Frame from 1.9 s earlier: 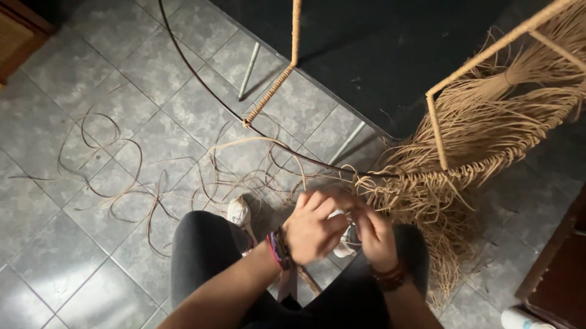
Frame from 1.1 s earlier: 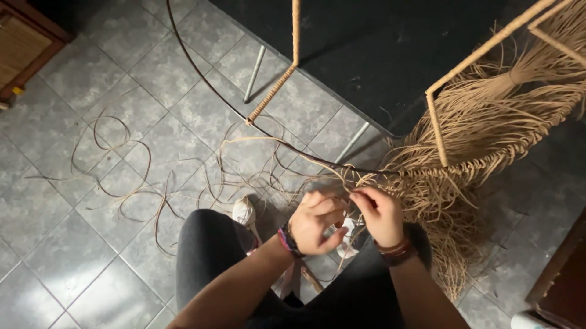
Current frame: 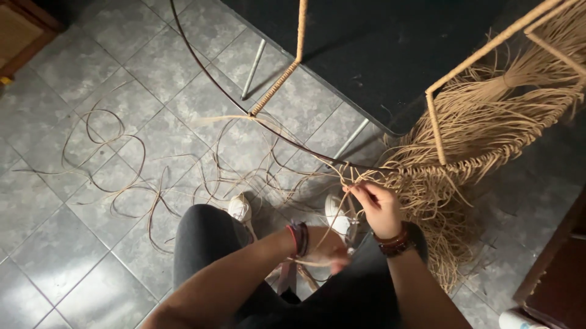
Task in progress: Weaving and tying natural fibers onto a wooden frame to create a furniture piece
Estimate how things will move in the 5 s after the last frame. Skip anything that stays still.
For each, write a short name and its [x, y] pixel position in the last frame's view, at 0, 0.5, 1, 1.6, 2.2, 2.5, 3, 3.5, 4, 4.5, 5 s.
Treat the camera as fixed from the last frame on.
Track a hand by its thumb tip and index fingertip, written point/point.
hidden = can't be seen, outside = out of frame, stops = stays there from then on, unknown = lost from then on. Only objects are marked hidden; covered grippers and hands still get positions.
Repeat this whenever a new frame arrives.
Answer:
tan fiber strand: [342, 196] [340, 202] [346, 201] [342, 181] [350, 176] [353, 179] [352, 178] [369, 184] hidden hidden hidden
tan fiber strand: [144, 155] [144, 155] [144, 155] [144, 155] [144, 155] [144, 155] [144, 155] [144, 155] [144, 155] [144, 155] [108, 137]
left hand: [354, 255]/[343, 261] [351, 258]/[343, 262] [333, 243]/[319, 239] [359, 164]/[342, 161] [316, 109]/[329, 139] [316, 106]/[333, 136] [353, 211]/[346, 225] [364, 221]/[361, 225] [230, 204]/[238, 195] [149, 175]/[149, 173] [129, 180]/[126, 173]
right hand: [352, 185]/[347, 189] [348, 187]/[344, 193] [357, 185]/[354, 186] [364, 193]/[362, 187] [349, 202]/[348, 215] [344, 207]/[344, 222] [361, 186]/[364, 177] [389, 178]/[393, 169] [231, 200]/[219, 191] [157, 170]/[154, 168] [167, 176]/[162, 173]

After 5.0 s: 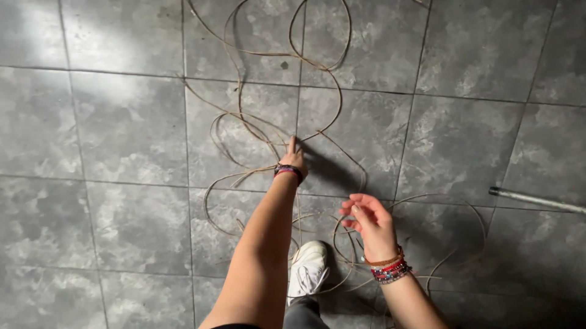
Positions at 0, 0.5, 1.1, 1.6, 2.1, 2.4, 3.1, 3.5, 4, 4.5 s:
tan fiber strand: [337, 105] [335, 206] outside hidden hidden hidden hidden hidden hidden hidden
left hand: [302, 165]/[308, 155] [361, 304]/[374, 281] outside unknown
right hand: [355, 213]/[354, 202] [372, 235]/[375, 224] outside unknown

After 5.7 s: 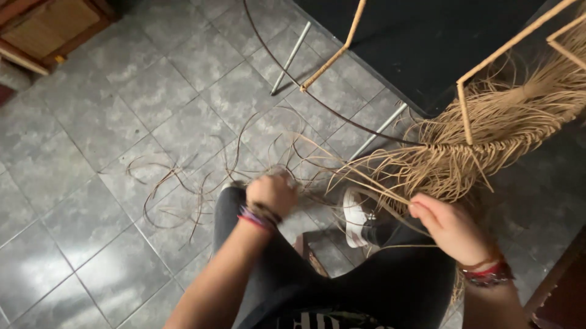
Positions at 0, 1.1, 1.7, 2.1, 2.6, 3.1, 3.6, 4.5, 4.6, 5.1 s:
tan fiber strand: [357, 178] [381, 179] [378, 192] [380, 194] [364, 176] [365, 125] [373, 142] [373, 136] [380, 142] [373, 147]
left hand: [306, 177]/[291, 174] [327, 180]/[318, 172] [344, 197]/[343, 193] [362, 187]/[360, 188] [344, 169]/[346, 162] [369, 168]/[375, 162] [367, 154]/[363, 152] [385, 157]/[380, 146] [387, 161]/[384, 150] [356, 177]/[361, 184]
right hand: [413, 207]/[410, 212] [442, 215]/[443, 209] [412, 206]/[412, 202] [399, 201]/[400, 213] [384, 188]/[381, 195] [396, 132]/[391, 128] [380, 145]/[389, 122] [387, 159]/[384, 159] [389, 158]/[382, 160] [379, 152]/[383, 152]

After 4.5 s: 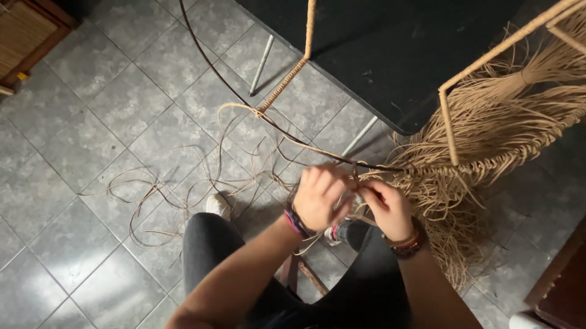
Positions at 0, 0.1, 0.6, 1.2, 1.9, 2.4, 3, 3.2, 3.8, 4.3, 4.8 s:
tan fiber strand: [343, 164] [352, 171] [345, 176] [349, 176] [344, 186] [347, 186] [353, 178] [361, 173] [356, 167] [355, 174] [346, 173]
left hand: [355, 194]/[350, 179] [358, 197]/[355, 183] [328, 210]/[335, 216] [357, 199]/[363, 207] [366, 206]/[369, 196] [324, 244]/[319, 240] [352, 187]/[345, 183] [362, 168]/[353, 167] [357, 118]/[345, 127] [350, 199]/[353, 202] [335, 155]/[346, 151]
right hand: [362, 187]/[359, 187] [364, 186]/[356, 188] [351, 183]/[355, 183] [356, 181]/[356, 184] [353, 184]/[353, 185] [359, 185]/[359, 188] [361, 184]/[358, 185] [369, 181]/[366, 177] [361, 194]/[358, 195] [364, 196]/[363, 192] [356, 164]/[359, 158]

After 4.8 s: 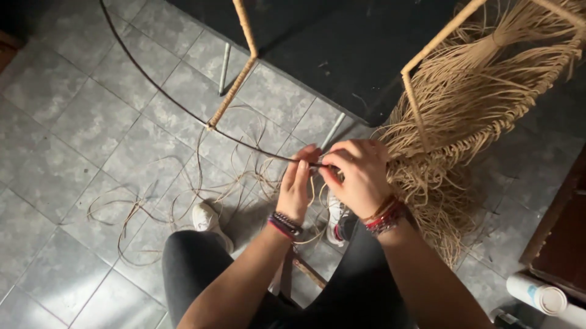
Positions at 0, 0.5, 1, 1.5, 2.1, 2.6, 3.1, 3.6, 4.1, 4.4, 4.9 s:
tan fiber strand: [316, 178] [360, 173] hidden hidden hidden hidden hidden hidden hidden hidden hidden
tan fiber strand: [146, 210] [146, 210] [146, 210] [146, 210] [146, 210] [146, 210] [146, 210] [167, 227] [157, 215] [140, 219] [134, 227]
bunch of tan fiber fringe: [423, 187] [423, 187] [424, 207] [465, 266] [442, 253] [368, 195] stops
left hand: [301, 162]/[312, 155] [375, 193]/[351, 140] [405, 192]/[395, 177] [400, 178]/[398, 189] [426, 214]/[410, 215] [318, 240]/[325, 229] [172, 211]/[177, 204] [186, 214]/[184, 214] [181, 213]/[187, 214] [126, 228]/[130, 234] [182, 246]/[200, 256]
right hand: [325, 167]/[326, 161] [374, 203]/[380, 190] [439, 230]/[392, 202] outside [500, 308]/[485, 287] [347, 257]/[346, 234] [193, 206]/[193, 196] [188, 192]/[190, 189] [165, 188]/[170, 190] [140, 193]/[141, 199] [149, 240]/[151, 228]

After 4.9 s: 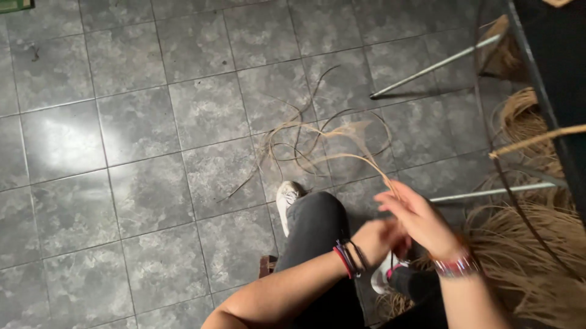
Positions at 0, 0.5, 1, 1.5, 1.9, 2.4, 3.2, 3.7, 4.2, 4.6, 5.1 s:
tan fiber strand: [380, 178] [387, 215] [437, 239] [449, 279] [444, 257] [468, 273] [536, 322] outside [520, 297] outside outside
left hand: [402, 222]/[403, 240] [382, 183]/[388, 197] [432, 221]/[443, 214] [422, 289]/[420, 287] [445, 234]/[451, 251] [455, 238]/[466, 236] [560, 323]/[546, 328] outside [444, 197]/[451, 201] outside/[513, 319] [485, 322]/[536, 289]
right hand: [390, 199]/[380, 187] [430, 256]/[425, 260] [433, 254]/[423, 256] [457, 237]/[428, 237] [461, 285]/[448, 291] [462, 288]/[449, 301] [484, 307]/[469, 322] [495, 324]/outside outside outside outside

